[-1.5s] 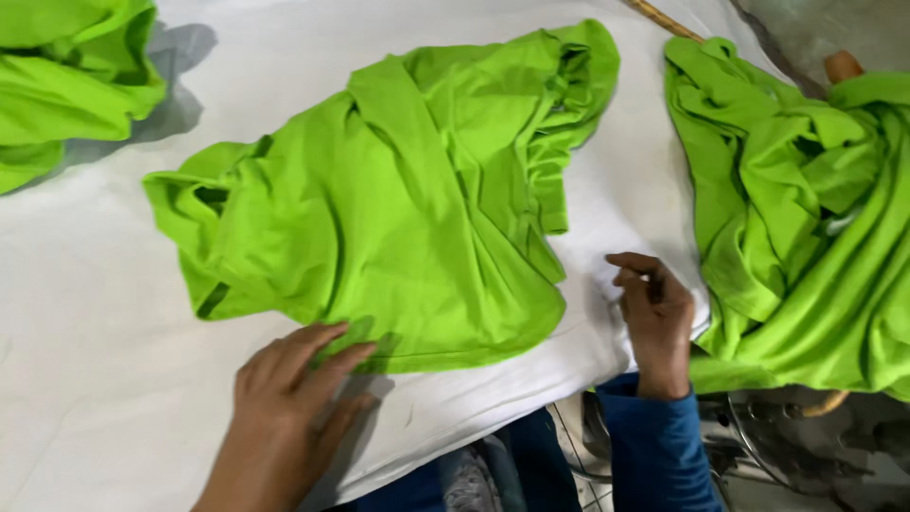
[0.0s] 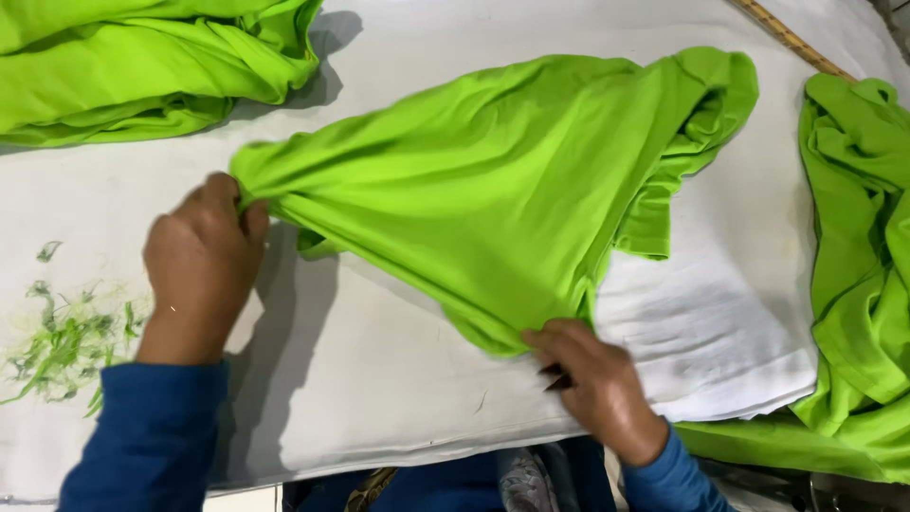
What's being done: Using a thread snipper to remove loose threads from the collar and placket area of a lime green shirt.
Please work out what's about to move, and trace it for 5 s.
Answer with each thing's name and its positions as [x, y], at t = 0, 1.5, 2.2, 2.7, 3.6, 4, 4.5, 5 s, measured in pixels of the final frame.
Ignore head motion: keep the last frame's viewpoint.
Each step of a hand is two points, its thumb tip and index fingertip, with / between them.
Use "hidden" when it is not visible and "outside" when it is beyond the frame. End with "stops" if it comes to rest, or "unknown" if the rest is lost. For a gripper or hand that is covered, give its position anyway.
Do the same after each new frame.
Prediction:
lime green shirt: [519, 192] [486, 202] [484, 193] [480, 194] [499, 196] [506, 190] [512, 186] [517, 183]
thread snipper: [557, 377] [484, 336] [464, 346] [457, 346] [461, 303] [459, 288] [461, 262] [469, 255]
left hand: [261, 217]/[230, 216] [427, 378]/[380, 329] [419, 365]/[386, 324] [419, 364]/[384, 324] [404, 315]/[374, 280] [418, 305]/[388, 269] [406, 260]/[384, 234] [409, 251]/[388, 227]
right hand: [580, 376]/[531, 341] [471, 358]/[468, 328] [450, 370]/[447, 348] [441, 368]/[442, 350] [446, 326]/[448, 305] [445, 310]/[448, 293] [447, 286]/[451, 267] [451, 275]/[458, 262]

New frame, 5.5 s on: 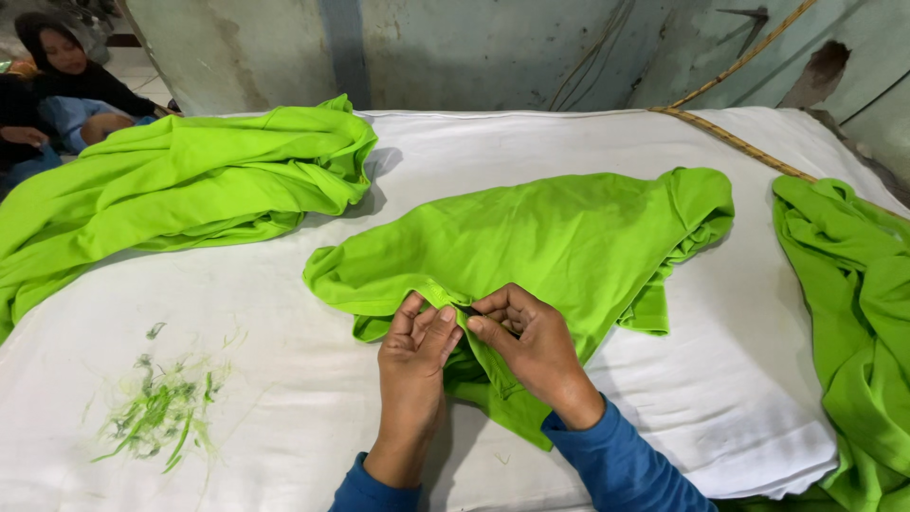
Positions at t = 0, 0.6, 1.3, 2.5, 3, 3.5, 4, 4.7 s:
thread snipper: [488, 317] [485, 314] [494, 317] [490, 327] [488, 328] [482, 342] [483, 332] [481, 332]
left hand: [448, 324]/[429, 305] [441, 315]/[421, 302] [444, 317]/[422, 303] [441, 329]/[415, 318] [443, 328]/[413, 316] [436, 333]/[429, 337] [446, 342]/[423, 321] [441, 336]/[424, 327]
right hand: [472, 329]/[477, 323] [466, 328]/[475, 319] [471, 325]/[475, 323] [468, 338]/[476, 329] [470, 339]/[476, 334] [468, 355]/[474, 347] [464, 343]/[472, 336] [462, 345]/[469, 336]

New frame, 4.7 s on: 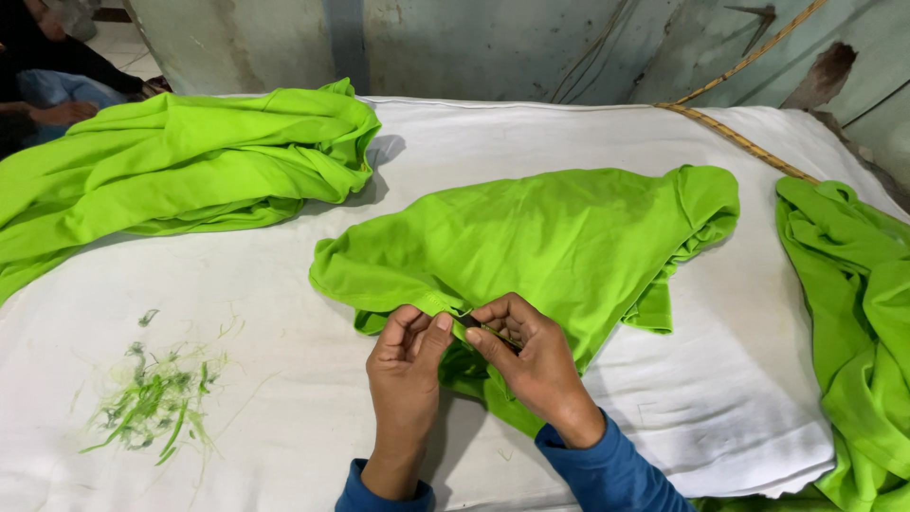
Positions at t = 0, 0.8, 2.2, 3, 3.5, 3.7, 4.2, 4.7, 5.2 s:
thread snipper: [489, 329] [488, 326] [486, 326] [482, 328] [485, 328] [481, 330] [485, 327] [607, 336] [610, 350]
green thread scrap: hidden hidden hidden hidden hidden hidden hidden [380, 331] [399, 377]
left hand: [448, 331]/[430, 322] [448, 334]/[415, 307] [444, 333]/[422, 310] [440, 329]/[422, 308] [441, 330]/[422, 312] [442, 332]/[422, 312] [441, 331]/[420, 313] [405, 336]/[405, 324] [390, 397]/[390, 380]
right hand: [470, 341]/[477, 332] [468, 338]/[476, 328] [465, 336]/[472, 328] [460, 336]/[466, 329] [462, 335]/[467, 332] [461, 340]/[467, 333] [461, 332]/[467, 329] [602, 329]/[599, 321] [607, 364]/[609, 354]

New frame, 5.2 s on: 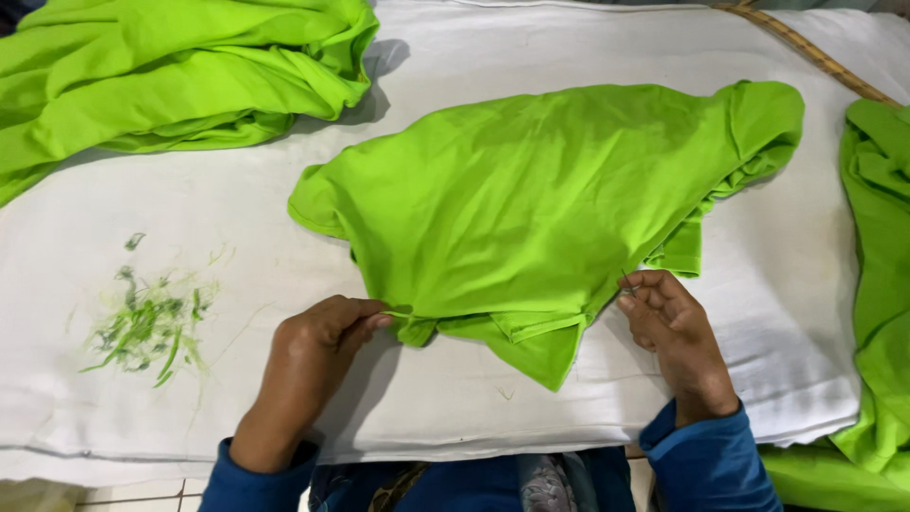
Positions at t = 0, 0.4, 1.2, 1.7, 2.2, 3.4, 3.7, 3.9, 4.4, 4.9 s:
thread snipper: [630, 292] [630, 295] [605, 301] [565, 311] [579, 293] [557, 291] [556, 288] [555, 286] [506, 312] [635, 255]
green thread scrap: [395, 313] [79, 323] hidden hidden hidden hidden hidden hidden hidden hidden
left hand: [385, 333]/[386, 316] [63, 335]/[86, 318] [432, 282]/[448, 260] [520, 319]/[524, 307] [501, 314]/[498, 293] [473, 297]/[472, 282] [205, 277]/[165, 257] [126, 356]/[38, 303] [462, 290]/[452, 273] [427, 239]/[416, 207]
right hand: [625, 307]/[628, 295] [626, 311]/[627, 297] [583, 315]/[563, 284] [553, 331]/[549, 301] [555, 311]/[573, 270] [534, 304]/[543, 297] [539, 300]/[538, 282] [539, 299]/[535, 282] [475, 326]/[464, 309] [609, 266]/[605, 242]

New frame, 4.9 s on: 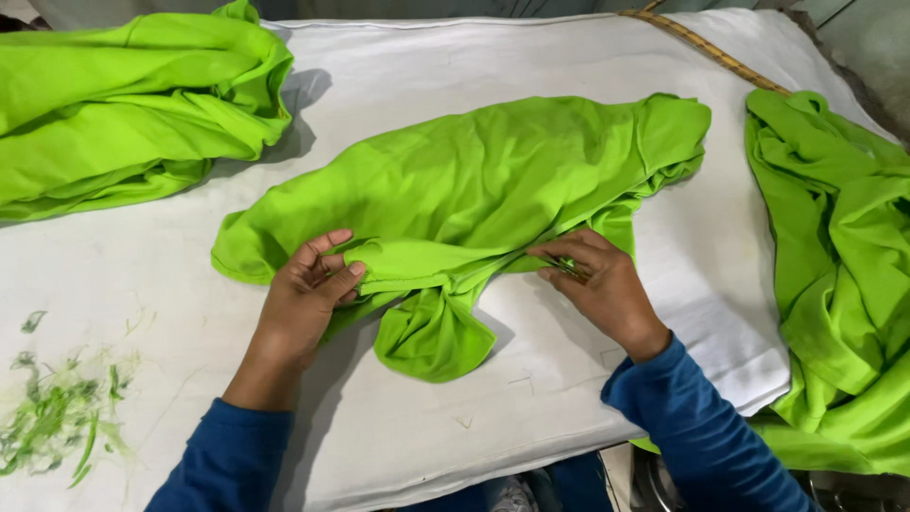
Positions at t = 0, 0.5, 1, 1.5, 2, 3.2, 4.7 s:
lime green shirt: [469, 206] [476, 199] [472, 199] [478, 185] [478, 181] [472, 195] [547, 193]
thread snipper: [566, 266] [534, 234] [538, 231] [493, 238] [607, 141] [716, 134] [530, 259]
left hand: [361, 275]/[347, 243] [360, 253]/[339, 216] [404, 301]/[378, 266] [437, 268]/[426, 215] [376, 246]/[394, 249] [371, 343]/[393, 336] [389, 281]/[377, 275]
right hand: [544, 280]/[536, 257] [525, 247]/[517, 231] [527, 242]/[519, 227] [463, 262]/[462, 246] [575, 128]/[581, 145] [740, 90]/[713, 100] [524, 268]/[502, 227]

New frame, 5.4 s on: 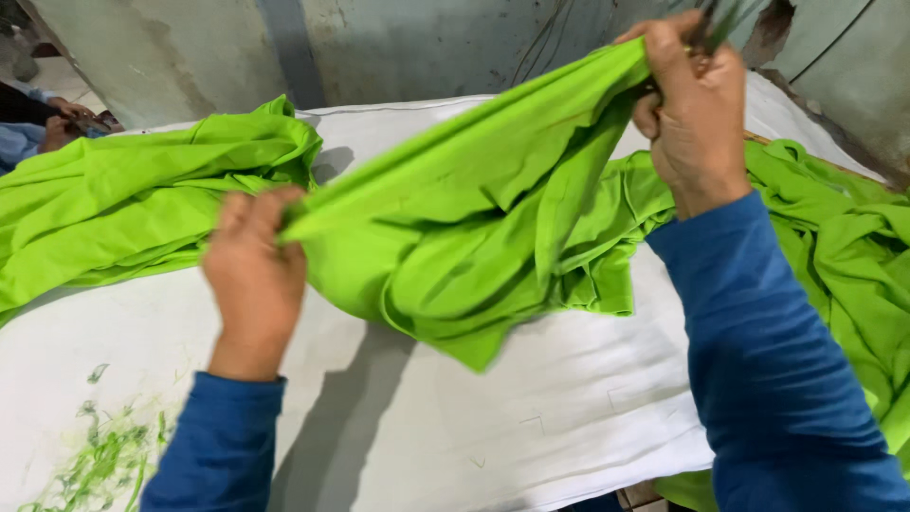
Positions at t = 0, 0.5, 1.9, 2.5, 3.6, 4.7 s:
lime green shirt: [491, 220] [520, 253] [511, 266] [512, 262] [490, 273] [515, 268]
thread snipper: [707, 31] [649, 281] [688, 325] [544, 301] [503, 351] [517, 383]
left hand: [276, 257]/[299, 200] [337, 304]/[362, 265] [467, 353]/[468, 338] [454, 339]/[470, 339] [310, 397]/[312, 394] [427, 340]/[449, 344]
right hand: [656, 35]/[663, 54] [630, 289]/[633, 279] [675, 330]/[660, 314] [522, 318]/[516, 304] [490, 366]/[479, 363] [516, 376]/[493, 370]

